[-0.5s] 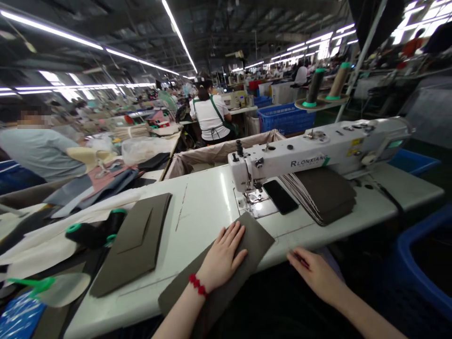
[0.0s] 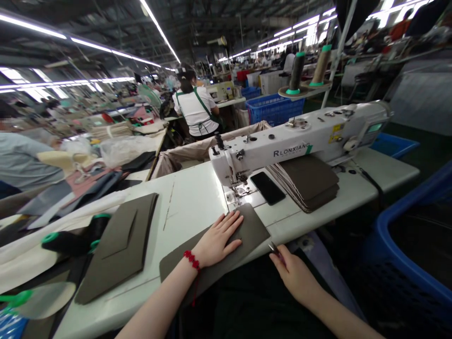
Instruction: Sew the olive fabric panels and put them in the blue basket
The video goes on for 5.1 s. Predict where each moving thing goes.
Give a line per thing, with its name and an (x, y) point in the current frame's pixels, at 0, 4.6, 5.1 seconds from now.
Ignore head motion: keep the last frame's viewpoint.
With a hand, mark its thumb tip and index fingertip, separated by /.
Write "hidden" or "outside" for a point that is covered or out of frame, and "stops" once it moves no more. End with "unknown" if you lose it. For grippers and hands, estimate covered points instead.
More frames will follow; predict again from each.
olive fabric panel: hidden (263, 248) (220, 248)
small thread snips: (276, 251) (297, 214) (237, 212)
right hand: (273, 255)/(274, 258) (296, 222)/(287, 213) (244, 210)/(232, 201)

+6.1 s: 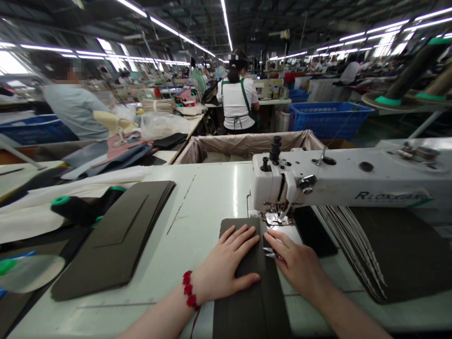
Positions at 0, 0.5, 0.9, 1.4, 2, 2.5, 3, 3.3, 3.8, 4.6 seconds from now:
olive fabric panel: (247, 284) (248, 284) (249, 283) (248, 278) (247, 259) (244, 235) (240, 212) (239, 204) (240, 194) hidden
left hand: (259, 280)/(262, 238) (259, 279)/(262, 238) (258, 276)/(262, 237) (254, 269)/(262, 242) (253, 265)/(262, 241) (251, 261)/(260, 241) (251, 259)/(260, 240) (250, 256)/(258, 237) (253, 253)/(255, 225) unknown

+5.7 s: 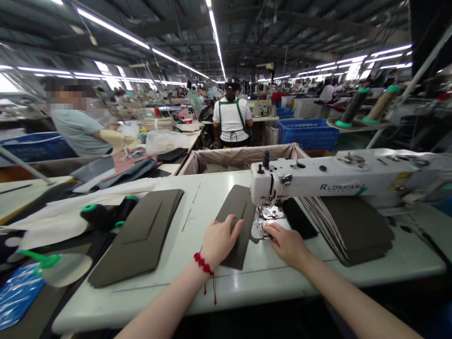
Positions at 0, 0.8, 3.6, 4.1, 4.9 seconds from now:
olive fabric panel: (234, 222) (225, 304) hidden (162, 226) (162, 226)
olive fabric panel: hidden hidden outside (291, 287) (252, 259)
small thread snips: (270, 237) (298, 310) hidden (307, 260) (268, 236)
left hand: (243, 224)/(239, 214) (247, 291)/(257, 267) unknown
right hand: (272, 238)/(263, 228) (298, 320)/(302, 326) unknown

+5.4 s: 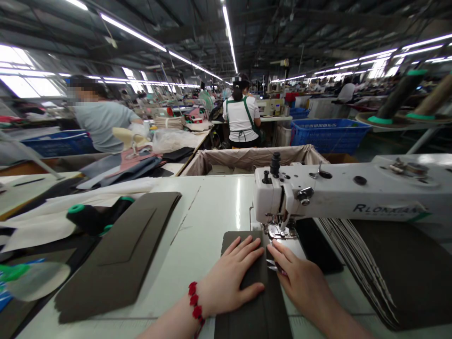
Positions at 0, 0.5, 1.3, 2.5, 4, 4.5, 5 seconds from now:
olive fabric panel: (250, 290) (250, 294) (250, 286) (244, 226) (241, 205) (223, 297) outside
small thread snips: (274, 266) (274, 264) (275, 263) (275, 264) (279, 268) (284, 277) outside
left hand: (263, 290)/(267, 251) (262, 284)/(268, 248) (258, 270)/(264, 250) (254, 265)/(262, 248) (254, 259)/(254, 231) (247, 262)/(243, 236) outside/(281, 335)
right hand: (285, 269)/(268, 246) (284, 267)/(269, 246) (284, 267)/(269, 247) (285, 267)/(269, 248) (284, 269)/(269, 249) (290, 283)/(272, 265) outside

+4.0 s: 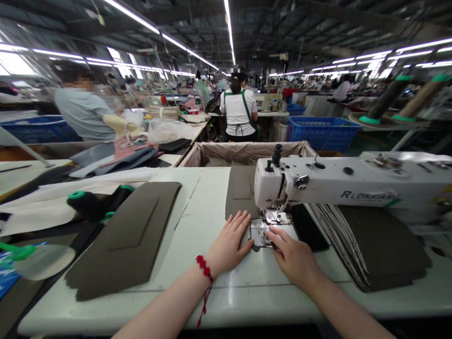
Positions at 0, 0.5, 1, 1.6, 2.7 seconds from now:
olive fabric panel: (242, 193) (225, 278) outside outside outside
small thread snips: (275, 248) (279, 254) outside (302, 338) outside
left hand: (253, 240)/(254, 216) (248, 241)/(244, 220) (268, 332)/(276, 296) (268, 331)/(280, 300) (242, 320)/(242, 281)
right hand: (279, 248)/(266, 232) (284, 258)/(269, 245) outside outside outside

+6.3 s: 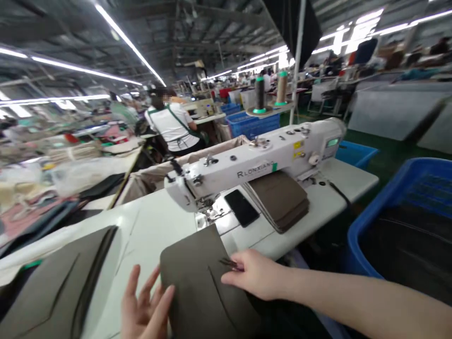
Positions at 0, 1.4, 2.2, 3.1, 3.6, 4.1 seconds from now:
olive fabric panel: (208, 287) (198, 272) (195, 273) (192, 256) (189, 238) (182, 224)
small thread snips: (230, 265) (213, 242) stops
right hand: (222, 281)/(234, 281) (222, 239)/(207, 231) (220, 240)/(207, 230) stops

